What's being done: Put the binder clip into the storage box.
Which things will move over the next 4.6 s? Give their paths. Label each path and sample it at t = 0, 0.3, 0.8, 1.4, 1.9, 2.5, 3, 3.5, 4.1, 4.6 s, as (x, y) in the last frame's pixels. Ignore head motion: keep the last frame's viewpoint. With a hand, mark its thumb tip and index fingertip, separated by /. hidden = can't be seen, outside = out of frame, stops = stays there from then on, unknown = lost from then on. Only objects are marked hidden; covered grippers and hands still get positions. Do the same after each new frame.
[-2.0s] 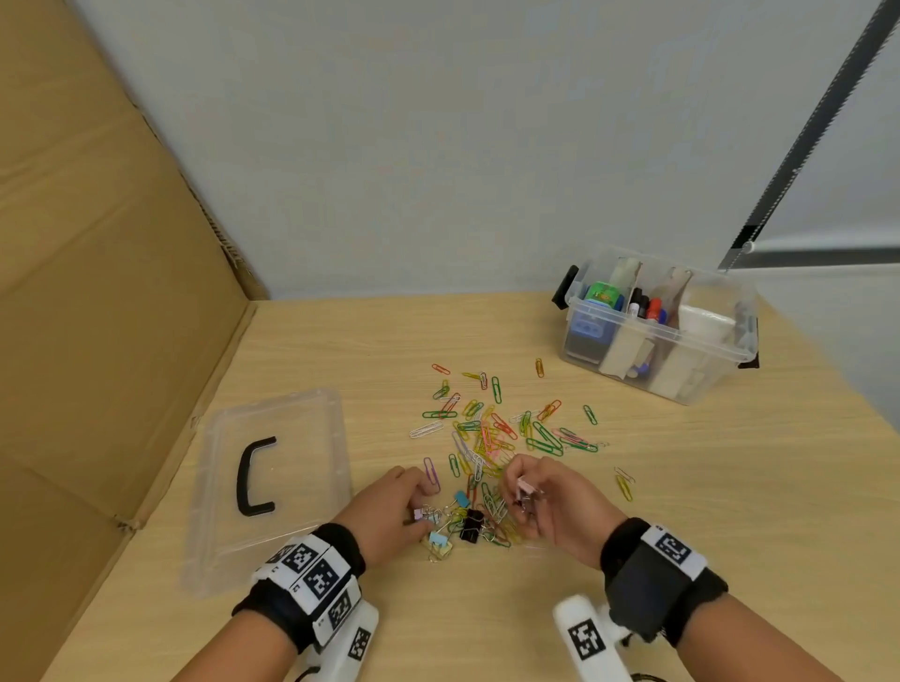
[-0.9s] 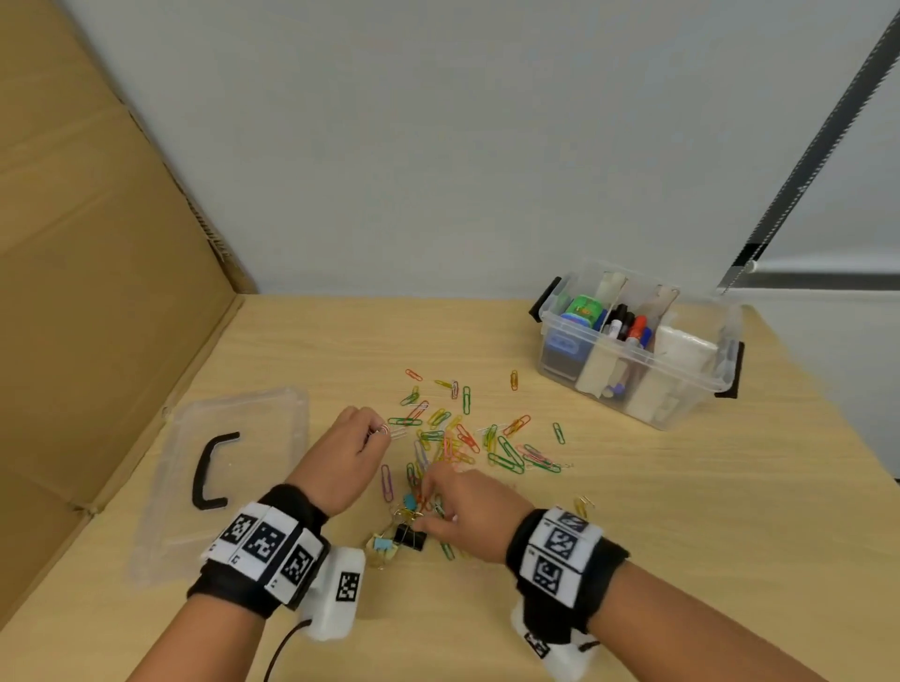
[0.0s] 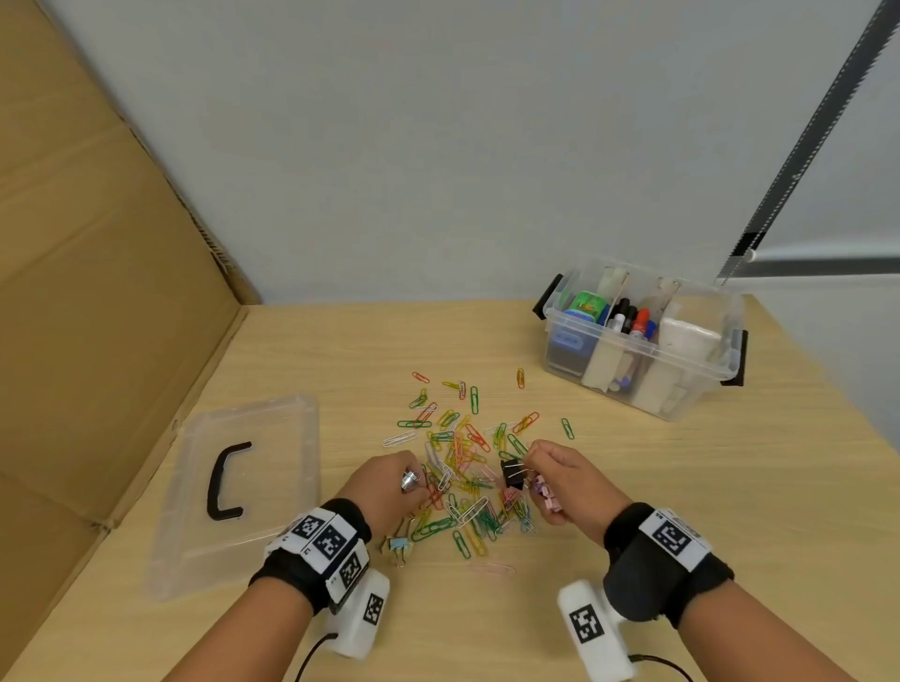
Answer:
black binder clip: (513, 472) (522, 485) (462, 530) (474, 497) (483, 471) (723, 336) hidden hidden hidden hidden
pink binder clips: (547, 495) (546, 505) hidden hidden hidden (734, 361) hidden hidden hidden hidden
light blue binder clips: (409, 481) (399, 492) (392, 491) (387, 487) (360, 456) (412, 415) (493, 428) (505, 443) hidden hidden
yellow and blue binder clips: (398, 547) (398, 547) (398, 547) (406, 545) (450, 477) (703, 323) (699, 294) hidden hidden hidden
left hand: (425, 488)/(421, 483) (413, 502)/(411, 491) (403, 502)/(411, 484) (397, 498)/(405, 488) (379, 454)/(386, 453) (418, 407)/(430, 416) (513, 422)/(519, 428) (522, 438)/(530, 445) (719, 304)/(714, 302) (692, 320)/(693, 314)
right hand: (525, 459)/(534, 476) (531, 467)/(514, 469) (430, 546)/(439, 533) (411, 544)/(398, 523) (455, 464)/(446, 468) (720, 309)/(704, 315) (714, 279)/(706, 296) (686, 294)/(680, 305) (726, 327)/(730, 302) (729, 326)/(732, 299)

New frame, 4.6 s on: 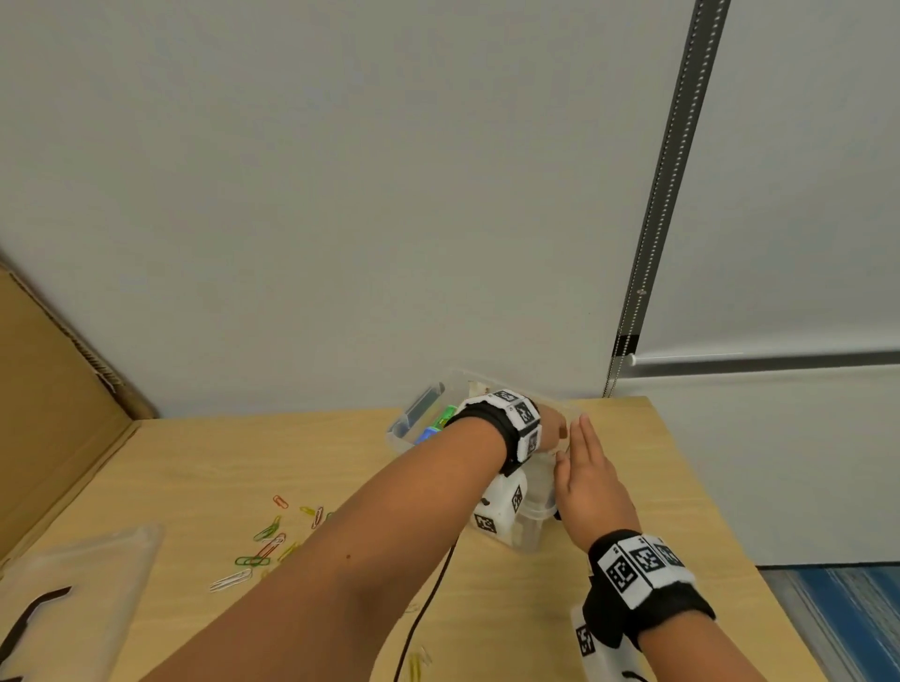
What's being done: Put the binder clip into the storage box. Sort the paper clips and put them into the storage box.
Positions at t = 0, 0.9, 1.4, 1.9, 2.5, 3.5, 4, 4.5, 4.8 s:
clear plastic storage box: (457, 429) (457, 429) (457, 429) (457, 429) (457, 429) (451, 466) (390, 498) stops
pile of colored paper clips: (274, 541) (274, 541) (279, 634) (289, 640) (310, 630) (321, 648) (295, 655) (318, 659) (320, 660)
left hand: (546, 438)/(556, 429) (192, 660)/(220, 613) (216, 615)/(249, 569) (230, 636)/(281, 582) (249, 562)/(295, 506) (249, 621)/(314, 579) (263, 633)/(279, 573) (281, 633)/(298, 604) (273, 622)/(288, 607)
right hand: (560, 452)/(573, 419) (391, 653)/(418, 572) (371, 601)/(375, 565) (380, 646)/(359, 580) (366, 573)/(339, 517) (425, 493)/(429, 472) (300, 611)/(303, 580) (334, 639)/(328, 609) (346, 630)/(338, 627)

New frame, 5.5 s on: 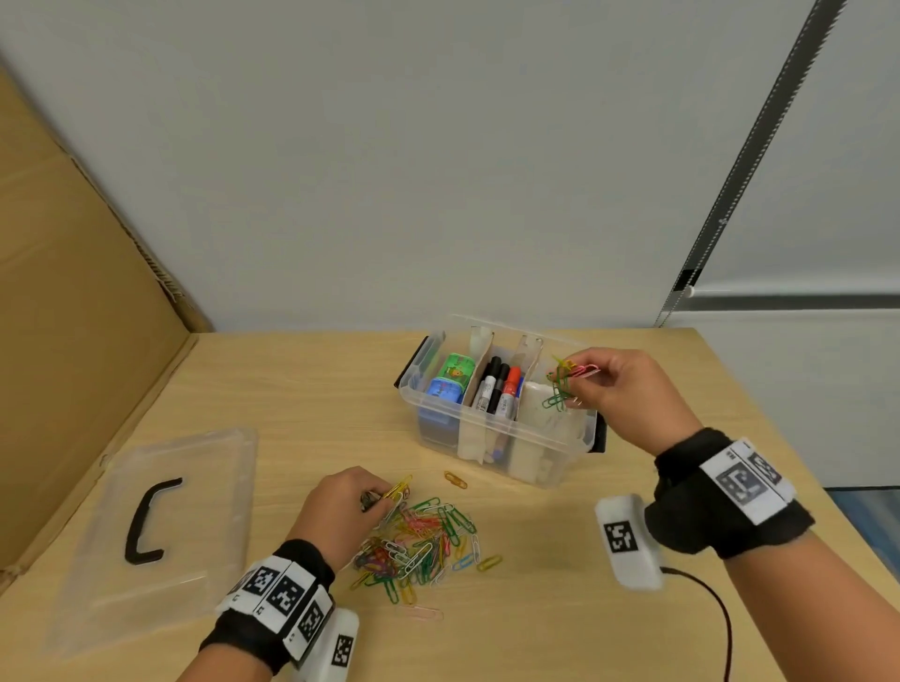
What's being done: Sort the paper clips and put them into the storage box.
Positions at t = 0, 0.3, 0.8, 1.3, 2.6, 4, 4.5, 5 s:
small bunch of paper clips: (390, 495) (388, 498) (476, 445) hidden hidden hidden hidden hidden
small bunch of paper clips: hidden hidden hidden hidden hidden (393, 517) (572, 401) hidden
left hand: (392, 496)/(394, 486) (392, 500)/(395, 493) (482, 462)/(491, 453) (557, 417)/(548, 421) (394, 539)/(409, 518) (403, 526)/(408, 505) (571, 401)/(563, 397) (547, 389)/(560, 383)
right hand: (565, 383)/(556, 375) (549, 412)/(531, 415) (589, 422)/(584, 386) (595, 422)/(582, 389) (433, 528)/(426, 517) (573, 397)/(564, 391) (591, 430)/(582, 402) (593, 428)/(582, 401)

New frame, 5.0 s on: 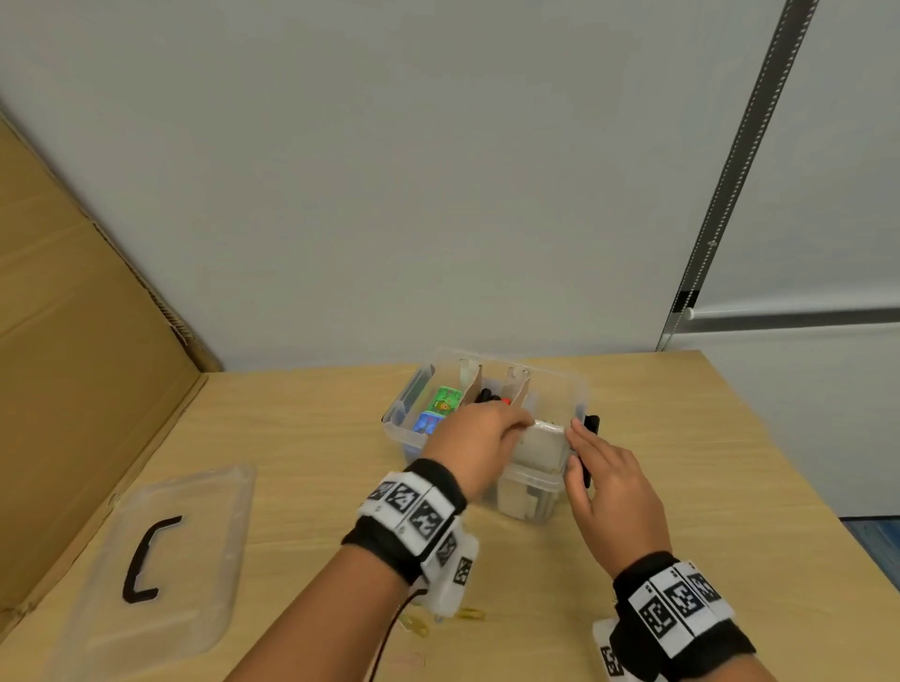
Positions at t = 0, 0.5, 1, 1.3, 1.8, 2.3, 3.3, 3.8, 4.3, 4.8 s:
pile of colored paper clips: (392, 587) (392, 585) (389, 577) (394, 572) (410, 596) (410, 596) (410, 596) (410, 596) (397, 582) (396, 586)
small bunch of paper clips: hidden hidden hidden hidden (476, 479) (520, 447) hidden hidden hidden hidden
left hand: (522, 424)/(537, 417) (380, 596)/(383, 539) (381, 588)/(393, 551) (378, 566)/(393, 555) (362, 540)/(370, 532) (372, 547)/(383, 538) (534, 453)/(531, 450) (404, 532)/(412, 480) (369, 634)/(381, 532) (369, 573)/(376, 564)
right hand: (572, 464)/(564, 435) (442, 560)/(445, 517) (396, 584)/(396, 554) (414, 560)/(407, 553) (464, 492)/(456, 480) (524, 451)/(522, 453) (566, 468)/(555, 436) (468, 529)/(476, 481) (396, 627)/(400, 543) (423, 568)/(408, 554)

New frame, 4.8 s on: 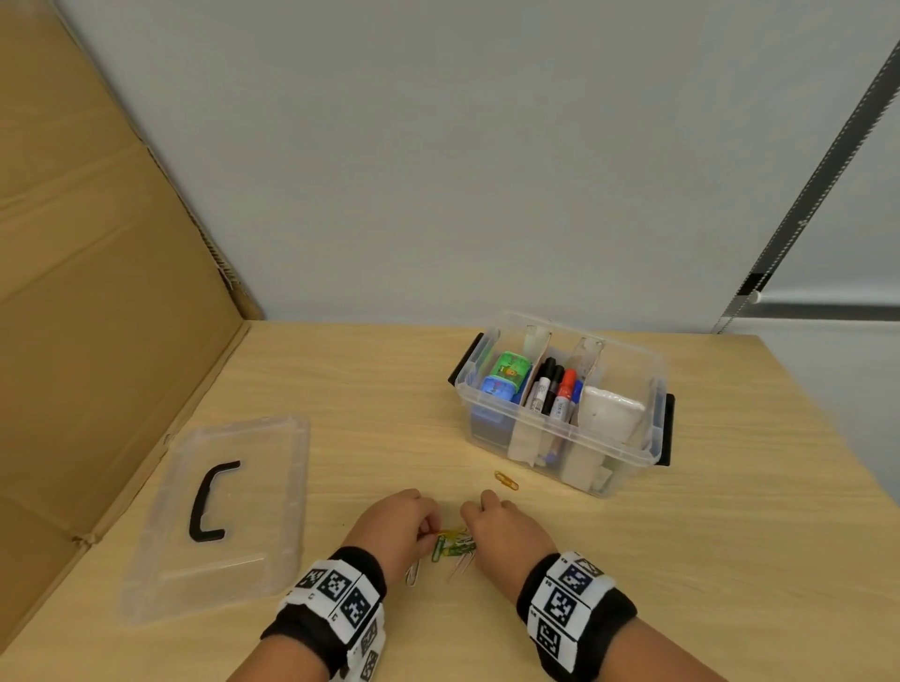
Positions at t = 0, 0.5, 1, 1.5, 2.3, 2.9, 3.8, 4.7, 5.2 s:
pile of colored paper clips: (451, 543) (464, 542) (464, 542) (464, 542) (464, 542) (464, 542) (464, 542) (479, 530) (483, 531)
small bunch of paper clips: hidden (429, 520) (418, 553) (427, 542) (439, 485) (619, 398) hidden hidden hidden
left hand: (436, 530)/(441, 521) (430, 527)/(440, 526) (417, 564)/(410, 539) (419, 545)/(414, 530) (434, 502)/(437, 499) (616, 399)/(620, 396) (464, 543)/(440, 486) (468, 523)/(469, 513) (446, 500)/(467, 501)
right hand: (490, 528)/(471, 514) (507, 525)/(492, 519) (516, 526)/(502, 516) (516, 520)/(505, 513) (618, 405)/(590, 400) (650, 427)/(642, 399) (520, 505)/(511, 469) (499, 520)/(499, 512) (552, 496)/(540, 499)

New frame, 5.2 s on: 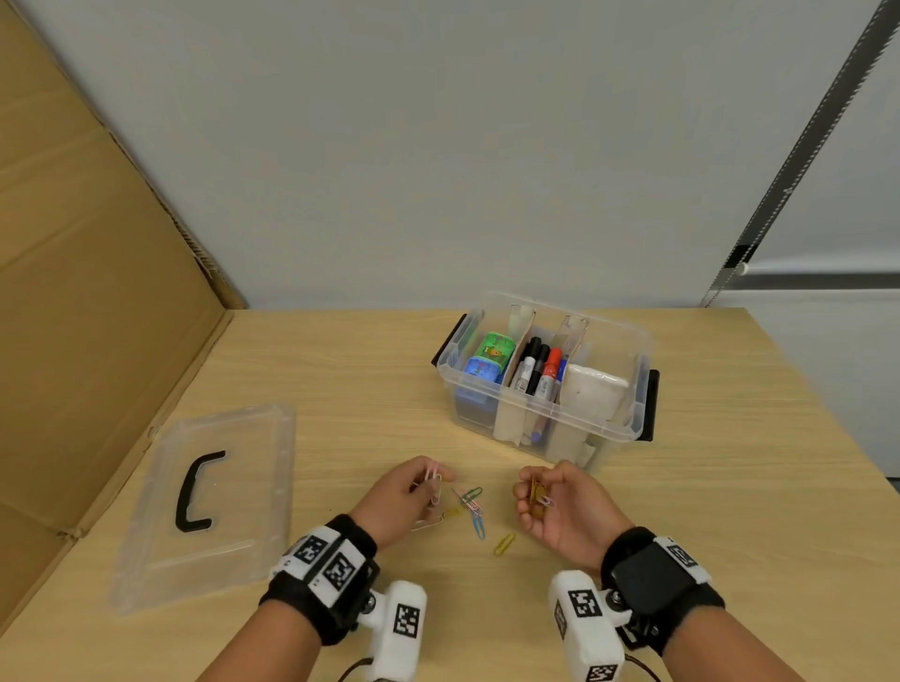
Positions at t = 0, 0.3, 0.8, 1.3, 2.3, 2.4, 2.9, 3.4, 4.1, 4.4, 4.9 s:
small bunch of paper clips: (430, 492) (397, 485) (407, 487) (417, 488) hidden hidden (412, 467) (428, 470) (450, 473) (459, 475) (421, 440)
left hand: (432, 482)/(452, 482) (400, 454)/(402, 468) (419, 499)/(413, 506) (414, 489)/(409, 508) (451, 513)/(446, 508) (450, 510)/(443, 508) (418, 454)/(434, 451) (461, 491)/(464, 480) (476, 505)/(474, 492) (469, 479)/(461, 485) (427, 448)/(419, 465)
right hand: (536, 473)/(524, 477) (496, 519)/(500, 525) (496, 521)/(502, 529) (473, 510)/(484, 505) (530, 464)/(531, 493) (519, 453)/(523, 491) (492, 532)/(478, 516) (497, 527)/(497, 513) (539, 441)/(545, 450) (591, 336)/(594, 348) (567, 395)/(567, 405)

